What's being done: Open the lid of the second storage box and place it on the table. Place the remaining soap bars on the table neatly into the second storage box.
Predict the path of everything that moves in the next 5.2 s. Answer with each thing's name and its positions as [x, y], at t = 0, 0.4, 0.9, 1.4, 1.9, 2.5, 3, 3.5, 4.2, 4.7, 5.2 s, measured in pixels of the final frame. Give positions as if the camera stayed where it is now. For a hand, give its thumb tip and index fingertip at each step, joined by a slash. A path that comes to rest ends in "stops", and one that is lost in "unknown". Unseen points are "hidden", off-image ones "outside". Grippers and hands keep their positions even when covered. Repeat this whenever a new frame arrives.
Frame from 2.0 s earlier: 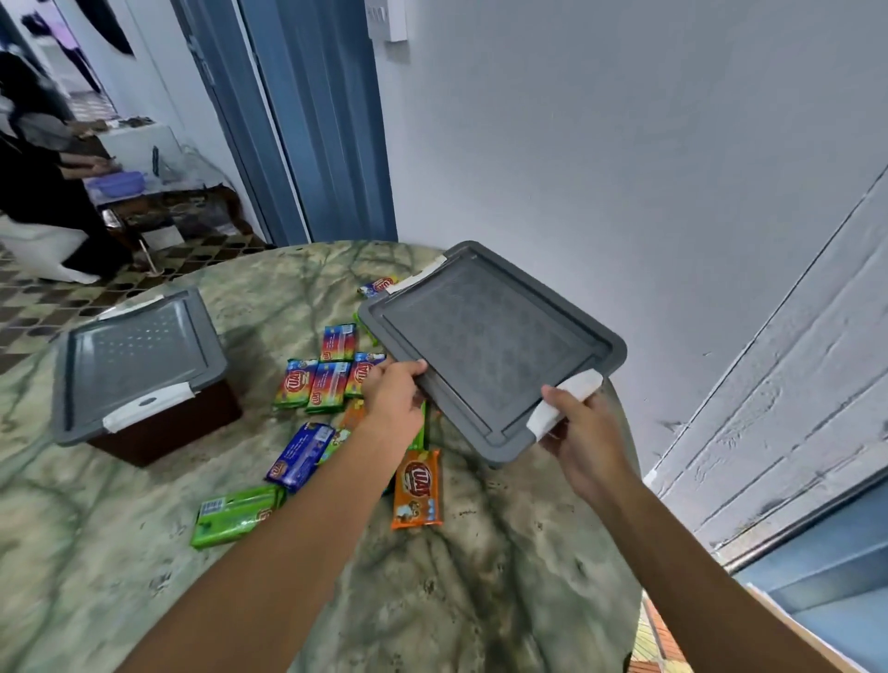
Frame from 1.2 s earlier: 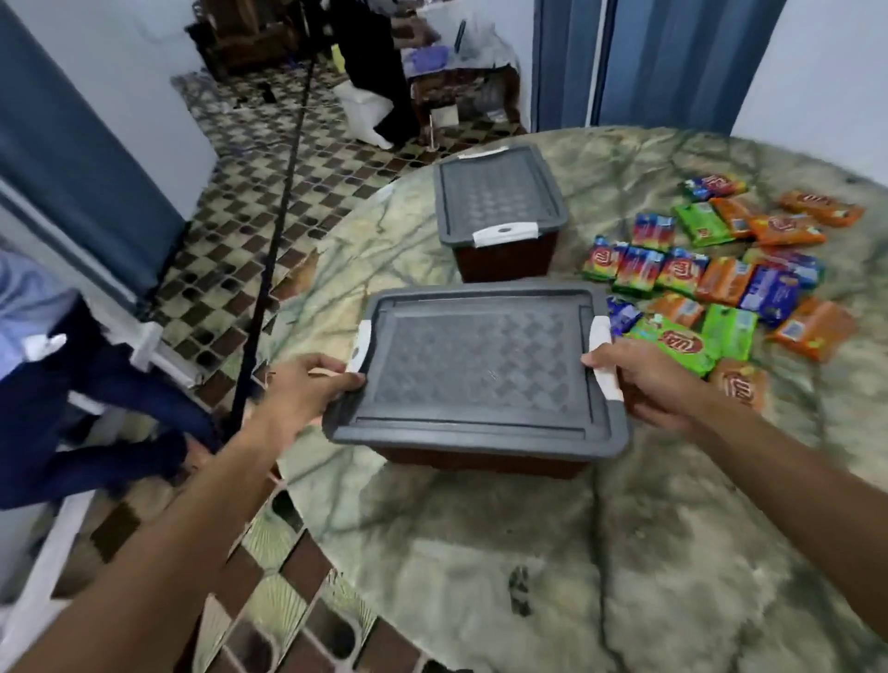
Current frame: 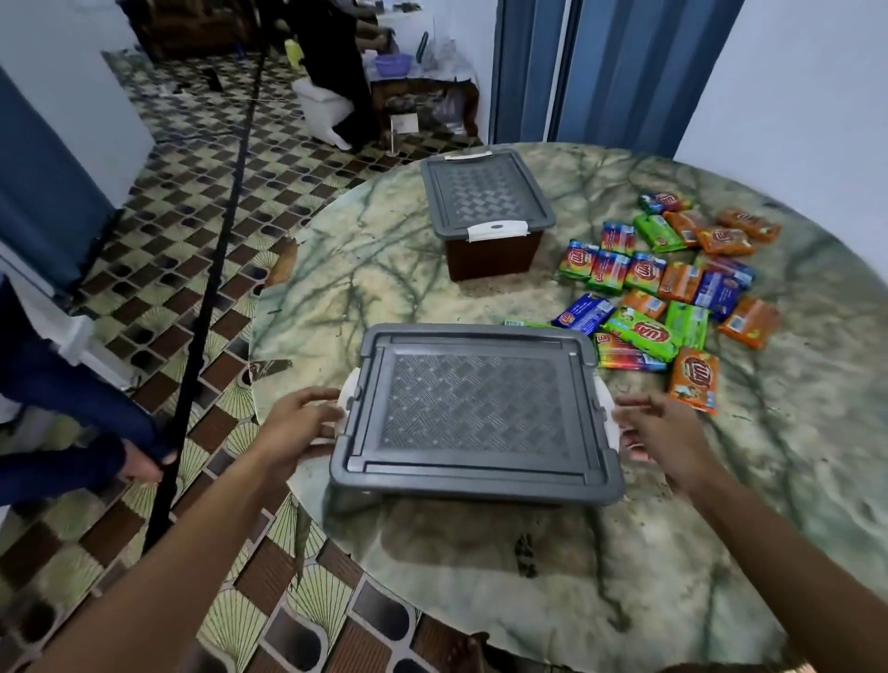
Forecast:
brown storage box with white latches: [477, 430] [477, 430] [477, 430] [477, 430] [477, 430] [566, 441] [565, 484] [565, 484] [565, 484] [573, 475] [579, 444]
gray box lid: [477, 409] [475, 409] [452, 368] [349, 306] [345, 315] stops
green soap bar: [527, 323] [527, 323] [527, 323] [527, 323] [527, 323] [527, 323] [527, 323] [533, 343] [554, 441] [548, 408] [548, 408]
green soap bar: [641, 333] [641, 333] [641, 333] [641, 333] [641, 333] [641, 333] [641, 333] [630, 329] [593, 461] [613, 445] [613, 445]
left hand: [339, 413]/[346, 399] [353, 382]/[355, 391] [323, 344]/[335, 354] [265, 307]/[270, 316] [355, 329]/[355, 351] [507, 299]/[504, 327] [524, 315]/[510, 314] [537, 360]/[546, 328] [546, 445]/[550, 423] [548, 365]/[563, 353] [618, 337]/[613, 330]
right hand: [618, 414]/[611, 406] [611, 392]/[605, 401] [570, 334]/[569, 345] [401, 284]/[405, 286] [524, 298]/[529, 309] [719, 387]/[692, 400] [729, 371]/[730, 394] [628, 344]/[637, 312] [607, 475]/[598, 435] [643, 400]/[650, 367] [664, 339]/[674, 345]

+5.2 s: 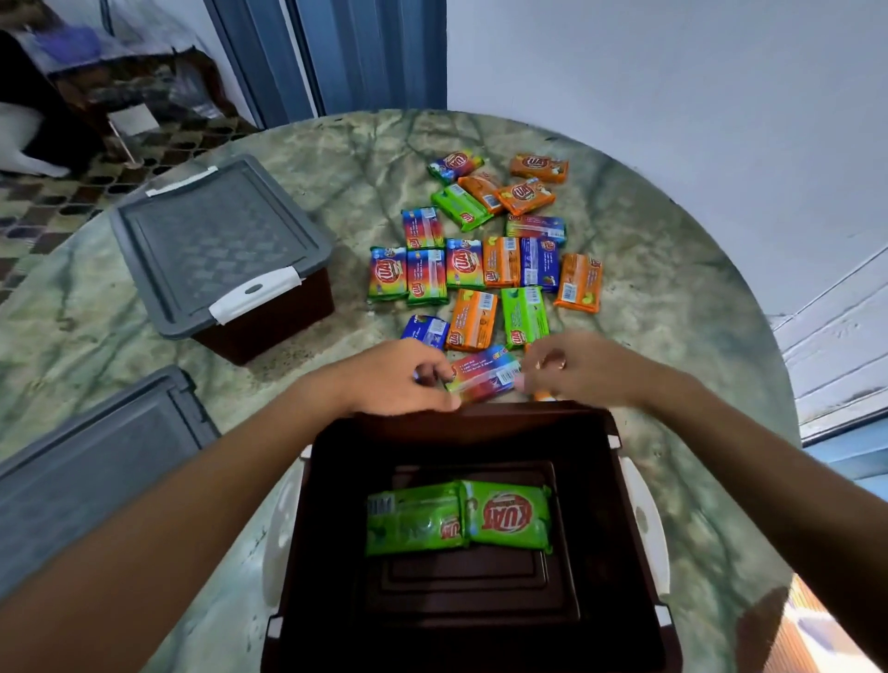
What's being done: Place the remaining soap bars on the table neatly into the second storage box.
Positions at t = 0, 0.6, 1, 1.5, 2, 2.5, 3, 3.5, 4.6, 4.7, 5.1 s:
brown storage box with white latches: [469, 548] [470, 536] [470, 536] [470, 536] [472, 545] [480, 473] [479, 476] [479, 476] [494, 450] [505, 429] [506, 410]
rainbow soap bar: [481, 375] [489, 359] [428, 520] [432, 578] [423, 532] stops
orange soap bar: [562, 372] [572, 364] [523, 484] [502, 577] [526, 527] stops
blue soap bar: [425, 333] [425, 333] [425, 333] [425, 333] [425, 333] [425, 333] [420, 343] [444, 394] [449, 413] stops
green soap bar: [524, 315] [524, 315] [524, 315] [524, 315] [524, 315] [524, 315] [526, 323] [522, 378] [532, 411] stops
left hand: [460, 404]/[453, 386] [505, 379]/[482, 348] [419, 584]/[414, 506] [438, 624]/[422, 566] [408, 435]/[419, 390] [450, 367]/[437, 361] [444, 357]/[417, 313] [435, 437]/[448, 360] [432, 355]/[443, 335] [446, 340]/[455, 318] [501, 296]/[477, 290]
right hand: [512, 383]/[525, 378] [543, 360]/[571, 328] [528, 550]/[521, 473] [504, 616]/[496, 556] [528, 437]/[514, 382] [527, 371]/[535, 352] [504, 329]/[528, 286] [544, 423]/[506, 331] [571, 343]/[554, 321] [576, 330]/[563, 310] [575, 253]/[581, 255]

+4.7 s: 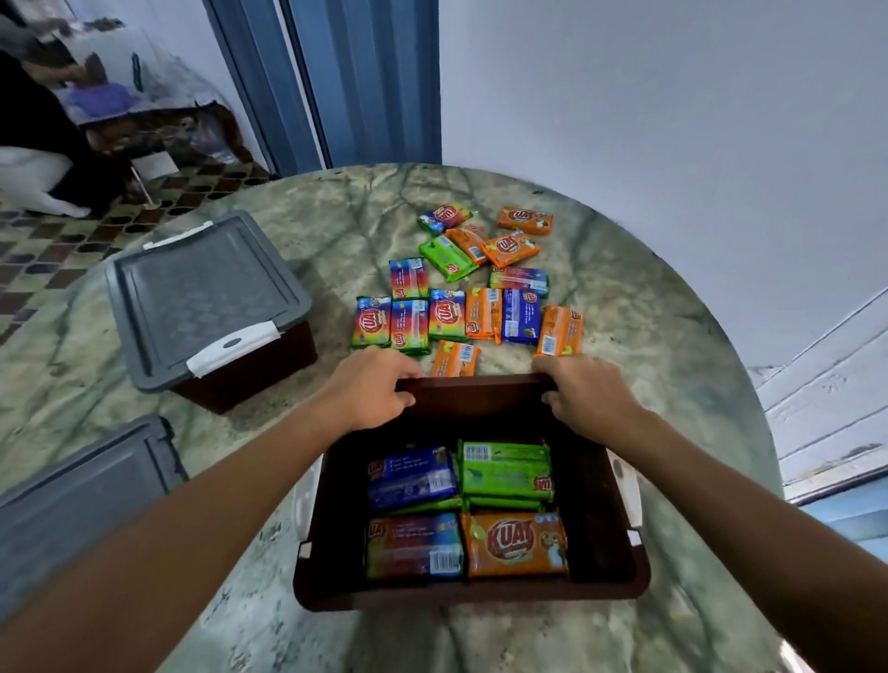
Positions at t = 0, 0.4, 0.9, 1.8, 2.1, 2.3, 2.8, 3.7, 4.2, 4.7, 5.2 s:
brown storage box with white latches: [472, 493] [473, 472] stops
blue soap bar: [412, 477] [412, 477] [412, 477] [412, 477] [451, 462] [452, 466] [440, 449] [438, 448] [416, 441] stops
green soap bar: [506, 470] [506, 470] [506, 470] [506, 470] [491, 454] [488, 454] [482, 446] [477, 428] [502, 421] stops
orange soap bar: [455, 361] [456, 362] [456, 352] [426, 525] [424, 527] [424, 527] [424, 527] [424, 527] [431, 511] [430, 494] [437, 493]
orange soap bar: [561, 332] [558, 337] [565, 328] [516, 527] [519, 525] [519, 525] [519, 525] [519, 525] [501, 507] [497, 493] [487, 490]
left hand: [416, 397]/[428, 375] [477, 351]/[454, 343] [485, 343]/[454, 342] [444, 497]/[439, 478] [448, 472]/[454, 420] [434, 456]/[457, 421] [425, 464]/[432, 415] [451, 514]/[451, 444] [424, 537]/[466, 478] [421, 522]/[442, 435] [443, 523]/[448, 432]
right hand: [547, 390]/[535, 368] [550, 309]/[557, 311] [547, 320]/[577, 306] [527, 503]/[511, 499] [513, 467]/[497, 428] [510, 458]/[489, 422] [510, 455]/[490, 415] [491, 479]/[486, 432] [512, 537]/[481, 472] [521, 523]/[483, 451] [483, 516]/[495, 439]

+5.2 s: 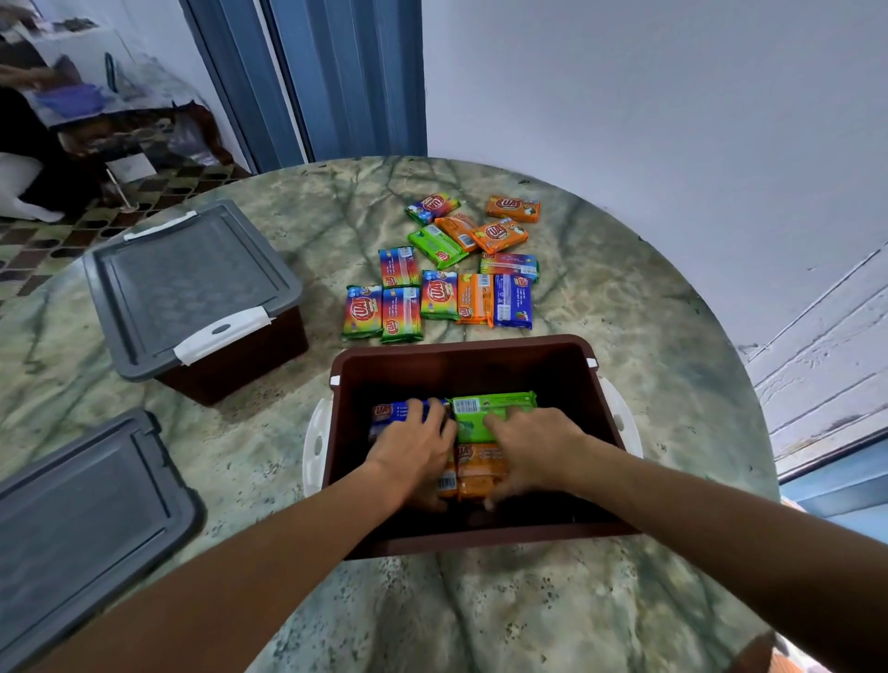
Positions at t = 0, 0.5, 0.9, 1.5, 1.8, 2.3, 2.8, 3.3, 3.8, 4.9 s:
brown storage box with white latches: [472, 447] [472, 447] [472, 447] [480, 437] [529, 384] [522, 387] stops
orange soap bar: [436, 476] [436, 479] [423, 473] [474, 411] stops
orange soap bar: [486, 470] [504, 471] [496, 469] [551, 405] stops
rainbow soap bar: [438, 294] [438, 294] [438, 294] [438, 294] [438, 294] [438, 294] [441, 304] [493, 239] [479, 364] [448, 355]
rainbow soap bar: [509, 265] [509, 265] [509, 265] [509, 265] [509, 265] [509, 265] [524, 264] [579, 237] [530, 353] [540, 349]
orange soap bar: [475, 297] [475, 297] [475, 297] [475, 297] [475, 297] [475, 297] [475, 297] [475, 297] [475, 297] [486, 276]
blue soap bar: [512, 300] [512, 300] [512, 300] [512, 300] [512, 300] [512, 300] [512, 300] [512, 300] [512, 300] [541, 287]
left hand: [444, 503]/[446, 413] [440, 504]/[446, 409] [458, 486]/[447, 425] [353, 359]/[394, 390] [411, 312]/[433, 334] [460, 289]/[436, 282] [463, 303]/[441, 271] [500, 261]/[508, 209] [468, 361]/[477, 349] [503, 277]/[488, 237]
right hand: [484, 493]/[493, 418] [498, 450]/[513, 398] [497, 475]/[495, 408] [574, 333]/[561, 360] [605, 281]/[596, 311] [512, 259]/[496, 255] [530, 274]/[522, 256] [584, 263]/[557, 216] [550, 360]/[526, 343] [558, 287]/[563, 260]

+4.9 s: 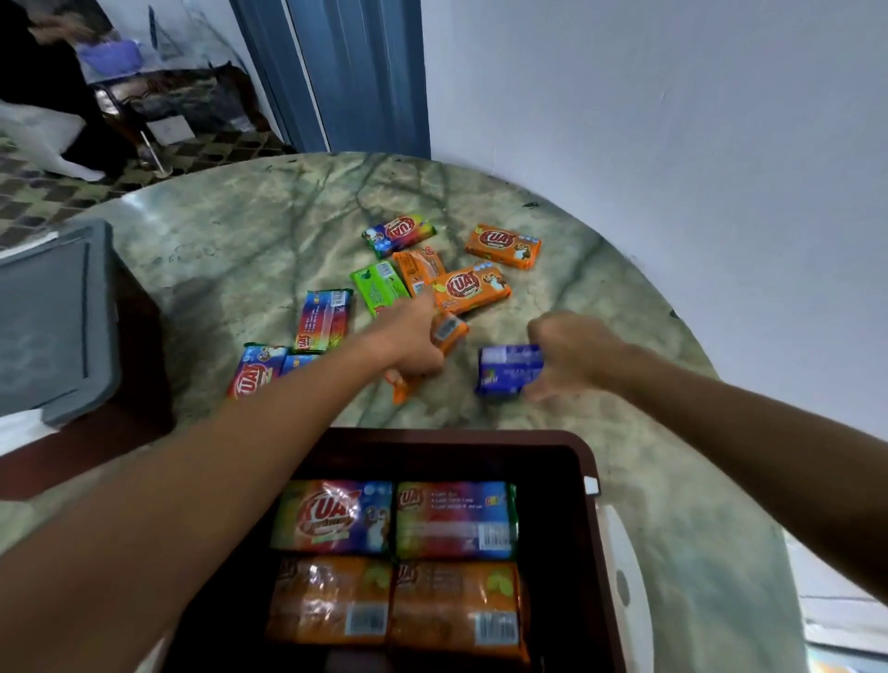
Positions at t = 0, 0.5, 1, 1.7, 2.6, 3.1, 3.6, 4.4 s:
brown storage box with white latches: [409, 569] [409, 569] [409, 569] [405, 597] [376, 513] stops
orange soap bar: [427, 354] [339, 607] [364, 593] [305, 562] stops
blue soap bar: [513, 369] [454, 610] [457, 583] [437, 526] stops
rainbow soap bar: [255, 373] [255, 373] [255, 373] [255, 373] [255, 373] [254, 371] [256, 337] [291, 484]
rainbow soap bar: [323, 319] [323, 319] [323, 319] [323, 319] [323, 319] [324, 331] [307, 282] [369, 460]
left hand: [440, 369]/[436, 301] [313, 662]/[380, 561] [340, 649]/[389, 503] [237, 467]/[240, 450] [222, 392]/[230, 360] [277, 382]/[256, 350] [279, 359]/[254, 307] [284, 501]/[275, 467]
right hand: [520, 393]/[538, 349] outside/[438, 570] [455, 670]/[463, 502] [531, 479]/[543, 443] [373, 304]/[350, 285] [326, 328]/[304, 316] [316, 324]/[298, 250] [387, 480]/[362, 444]

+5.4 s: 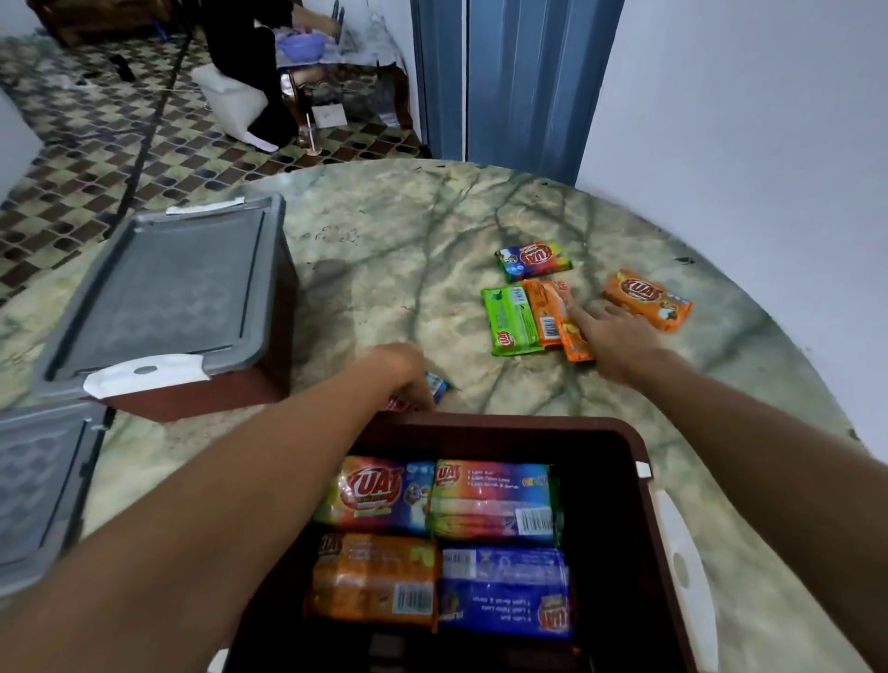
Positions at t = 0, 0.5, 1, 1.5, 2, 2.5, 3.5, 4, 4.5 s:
brown storage box with white latches: [465, 555] [465, 555] [465, 555] [465, 555] [465, 555] [465, 555] [465, 555] [454, 561] [609, 436]
rainbow soap bar: [420, 391] [428, 402] [390, 578] [411, 584] [410, 581] [413, 577] [413, 577] [363, 574] [363, 574]
orange soap bar: [590, 337] [555, 366] [484, 580] [507, 568] [501, 568] [494, 567] [491, 563] [494, 581] [494, 581]
left hand: [438, 410]/[410, 369] [414, 457]/[428, 358] [372, 620]/[398, 545] [455, 657]/[432, 471] [427, 644]/[454, 474] [415, 624]/[457, 475] [418, 622]/[456, 477] [285, 443]/[319, 470] [449, 335]/[480, 377]
right hand: [592, 360]/[573, 299] [553, 431]/[529, 301] [513, 668]/[480, 569] [520, 486]/[547, 475] [480, 534]/[555, 457] [464, 555]/[565, 458] [462, 557]/[538, 468] [641, 452]/[601, 494] [767, 336]/[735, 382]

